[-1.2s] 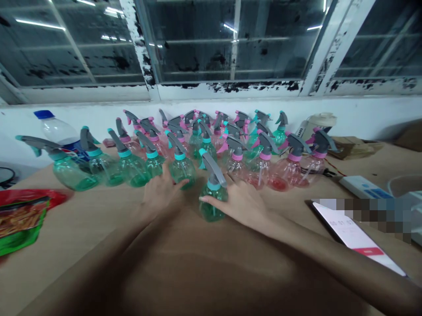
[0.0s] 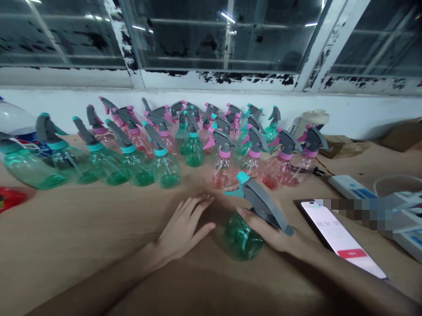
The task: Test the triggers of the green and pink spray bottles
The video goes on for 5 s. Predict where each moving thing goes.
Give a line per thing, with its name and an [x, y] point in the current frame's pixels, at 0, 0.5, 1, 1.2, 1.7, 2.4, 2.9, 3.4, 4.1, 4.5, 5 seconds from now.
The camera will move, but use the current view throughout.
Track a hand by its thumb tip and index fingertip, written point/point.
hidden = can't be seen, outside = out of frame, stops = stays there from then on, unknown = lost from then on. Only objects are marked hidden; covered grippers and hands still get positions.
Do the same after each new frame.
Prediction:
green spray bottle: [249, 231] [255, 225] [253, 224] [252, 223] [251, 224] [256, 222] [253, 220] [260, 227] [257, 231] [258, 232] [255, 227]
left hand: [214, 226]/[214, 202] [204, 213]/[206, 199] [204, 214]/[206, 201] [204, 214]/[206, 201] [202, 215]/[205, 202] [203, 214]/[206, 202] stops

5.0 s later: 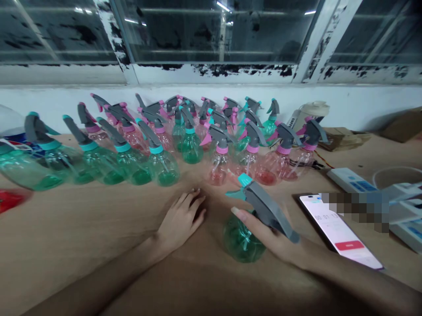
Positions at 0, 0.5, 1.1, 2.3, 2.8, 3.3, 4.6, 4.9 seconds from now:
green spray bottle: [251, 223] [251, 225] [250, 222] [232, 214] [188, 168] [187, 156] stops
left hand: [203, 210]/[205, 199] [203, 210]/[206, 199] [202, 210]/[204, 199] [200, 214]/[204, 199] [171, 204]/[170, 192] [178, 209]/[178, 198] [189, 192]/[191, 187] [191, 193]/[191, 188]
right hand: [236, 211]/[239, 213] [238, 211]/[234, 205] [234, 211]/[243, 214] [213, 204]/[215, 191] [167, 150]/[175, 141] [171, 138]/[180, 128] [210, 168]/[229, 150] [208, 167]/[226, 155]

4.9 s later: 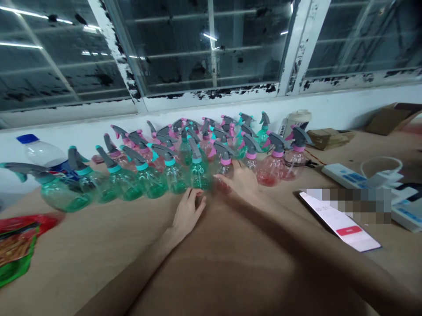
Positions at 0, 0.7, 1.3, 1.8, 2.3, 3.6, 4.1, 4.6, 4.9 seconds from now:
pink spray bottle: [225, 168] [262, 246] [265, 219] [258, 216] [258, 211] [265, 213] [262, 209] [255, 206] [251, 200]
left hand: [204, 199]/[204, 194] [267, 300]/[259, 234] [217, 218]/[215, 213] [221, 220]/[215, 217] [223, 223]/[218, 219] [229, 234]/[235, 222] [231, 234]/[236, 218] [231, 234]/[234, 215] [230, 233]/[232, 218]
right hand: [216, 175]/[230, 163] [251, 247]/[241, 210] [257, 211]/[252, 201] [250, 208]/[248, 198] [250, 205]/[250, 199] [255, 207]/[258, 210] [250, 203]/[256, 207] [240, 196]/[238, 195] [238, 194]/[240, 195]

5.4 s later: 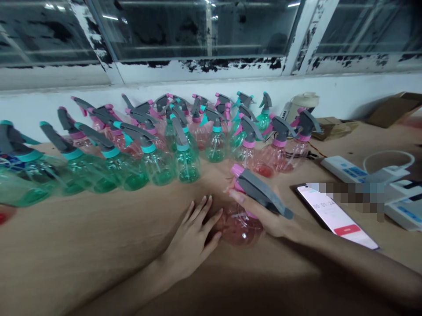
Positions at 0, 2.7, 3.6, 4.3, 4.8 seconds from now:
pink spray bottle: [249, 210] [249, 218] [227, 179] [216, 156] [217, 153]
left hand: [219, 234]/[223, 213] [219, 234]/[222, 213] [213, 230]/[215, 215] stops
right hand: [234, 195]/[232, 194] [233, 232]/[234, 197] [224, 195]/[236, 174] [213, 167]/[223, 144] [253, 158]/[261, 155]

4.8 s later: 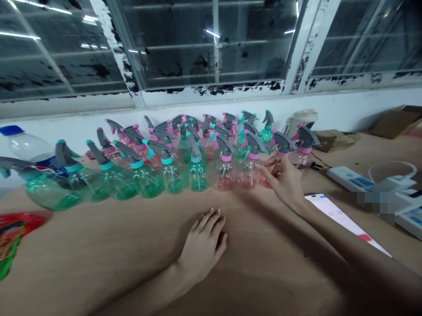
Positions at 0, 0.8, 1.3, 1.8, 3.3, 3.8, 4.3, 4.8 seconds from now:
pink spray bottle: [252, 163] [267, 190] [264, 218] [267, 213] [280, 201] [283, 200] stops
left hand: [223, 234]/[226, 221] [235, 237]/[232, 209] [255, 253]/[243, 210] [263, 249]/[252, 215] [233, 221]/[232, 204] stops
right hand: [260, 168]/[267, 165] [256, 198]/[268, 188] [260, 223]/[266, 191] [257, 197]/[259, 191] [261, 196]/[257, 190] [264, 193]/[264, 193] stops

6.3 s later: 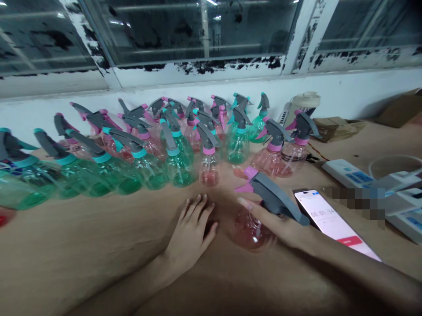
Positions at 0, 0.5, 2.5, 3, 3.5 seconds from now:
pink spray bottle: [261, 213] [262, 214] [260, 215] [270, 218] [277, 221]

